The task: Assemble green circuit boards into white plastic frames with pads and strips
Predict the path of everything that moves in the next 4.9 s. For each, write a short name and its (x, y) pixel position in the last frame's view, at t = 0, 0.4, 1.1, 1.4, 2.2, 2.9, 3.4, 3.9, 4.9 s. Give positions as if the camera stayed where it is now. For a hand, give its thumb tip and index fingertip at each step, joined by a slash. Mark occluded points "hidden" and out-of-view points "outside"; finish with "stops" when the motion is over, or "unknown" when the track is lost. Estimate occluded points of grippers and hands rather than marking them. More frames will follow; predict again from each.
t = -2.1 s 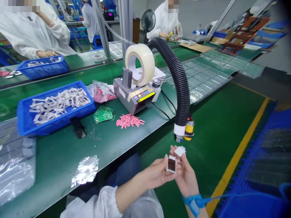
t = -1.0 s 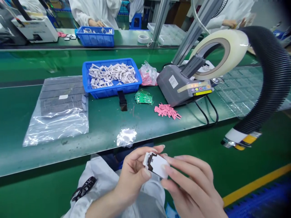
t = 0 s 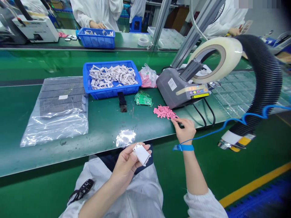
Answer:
white plastic frame with dark screen: (142, 155) (144, 159) (143, 161) (142, 160) (141, 160) (145, 164) (146, 170) (150, 176) (192, 164)
flat white pad: (142, 154) (144, 158) (143, 160) (142, 159) (142, 160) (146, 164) (148, 170) (151, 176) hidden
thin pink strip: hidden (174, 118) (152, 163) (149, 164) (147, 168) hidden hidden hidden hidden
left hand: (136, 151)/(142, 145) (138, 154)/(144, 147) (138, 154)/(146, 149) (138, 155)/(145, 149) (136, 157)/(145, 150) (139, 166)/(145, 150) (140, 179)/(146, 159) (143, 179)/(151, 165) (190, 167)/(195, 162)
right hand: (172, 119)/(173, 120) (175, 118)/(174, 119) (159, 157)/(157, 158) (155, 160)/(154, 162) (152, 163)/(150, 166) (153, 171)/(154, 172) (154, 177)/(153, 179) (159, 184)/(157, 194) (220, 192)/(226, 181)

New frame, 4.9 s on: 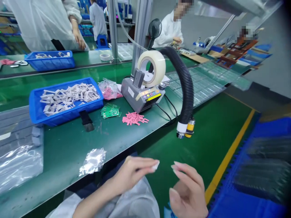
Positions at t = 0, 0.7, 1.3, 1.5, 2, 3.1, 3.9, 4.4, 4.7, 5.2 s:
white plastic frame with dark screen: (156, 165) (149, 167) (145, 169) (130, 157) (106, 165) (109, 164) (104, 174) (95, 173) (78, 177) (79, 177)
piece of clear tape: hidden hidden (156, 107) (146, 130) hidden (114, 165) (104, 174) hidden hidden hidden
right hand: (170, 186)/(172, 173) (160, 144)/(160, 136) (158, 105)/(157, 107) (150, 127)/(149, 127) (118, 172)/(115, 176) (116, 167)/(114, 169) (110, 165)/(106, 157) (95, 174)/(92, 177) (83, 177)/(77, 172) (110, 114)/(115, 114)

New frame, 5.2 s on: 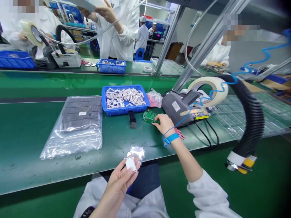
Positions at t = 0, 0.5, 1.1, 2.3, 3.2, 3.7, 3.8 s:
green circuit board: (152, 120) (153, 123) (137, 161) (141, 169) (135, 159) (133, 157) (134, 156)
left hand: (134, 166)/(132, 156) (138, 163)/(138, 156) (147, 171)/(145, 159) (145, 186)/(148, 162) (138, 158)/(143, 153) (137, 157)/(139, 149) (139, 157)/(140, 148)
right hand: (152, 120)/(155, 121) (159, 124)/(160, 127) (143, 165)/(148, 164) (144, 173)/(152, 170) (141, 171)/(144, 160) (142, 169)/(143, 161) (141, 163)/(141, 165)

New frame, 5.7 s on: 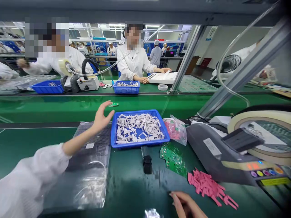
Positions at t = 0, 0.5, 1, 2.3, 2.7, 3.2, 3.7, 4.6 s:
green circuit board: (113, 105) (12, 128) stops

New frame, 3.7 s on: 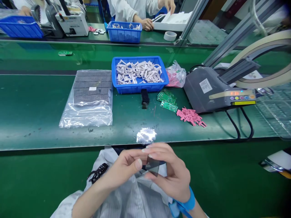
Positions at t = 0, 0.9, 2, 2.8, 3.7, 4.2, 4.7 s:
dark glass screen panel: (153, 165) (154, 166) (131, 139) (139, 151) (157, 124) (158, 123) (183, 138)
clear protective film: hidden (157, 163) (154, 155) hidden hidden hidden hidden
white plastic frame: hidden hidden hidden hidden hidden (138, 69) (162, 125)
left hand: (145, 162)/(157, 157) (155, 172)/(161, 156) (132, 142)/(134, 134) (136, 145)/(133, 125) (137, 78)/(132, 79) (140, 74)/(141, 78) (161, 133)/(172, 107)
right hand: (145, 174)/(148, 158) (162, 157)/(160, 160) (161, 151)/(160, 155) (146, 157)/(137, 143) (160, 126)/(160, 122) (161, 125)/(160, 122) (187, 147)/(184, 132)

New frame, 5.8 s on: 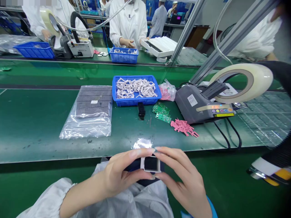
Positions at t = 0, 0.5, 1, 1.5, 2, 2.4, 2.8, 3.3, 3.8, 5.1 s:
dark glass screen panel: (151, 163) (138, 159) (130, 166) (129, 163) (98, 171) (84, 172) (74, 174) (74, 173) (68, 170) (58, 183)
white plastic frame: (150, 164) (138, 159) (130, 166) (129, 163) (98, 171) (84, 172) (74, 174) (74, 173) (68, 170) (58, 183)
left hand: (149, 179)/(137, 153) (134, 163)/(138, 150) (124, 162)/(132, 156) (123, 159)/(132, 154) (91, 169)/(104, 159) (74, 172)/(91, 160) (64, 172)/(83, 161) (65, 172)/(82, 161) (58, 169)/(72, 158) (49, 180)/(63, 168)
right hand: (158, 173)/(154, 155) (150, 172)/(146, 156) (144, 135)/(144, 132) (142, 139)/(141, 137) (93, 152)/(91, 144) (79, 158)/(81, 139) (69, 165)/(73, 146) (74, 157)/(82, 137) (85, 130)/(89, 114) (87, 116)/(94, 102)

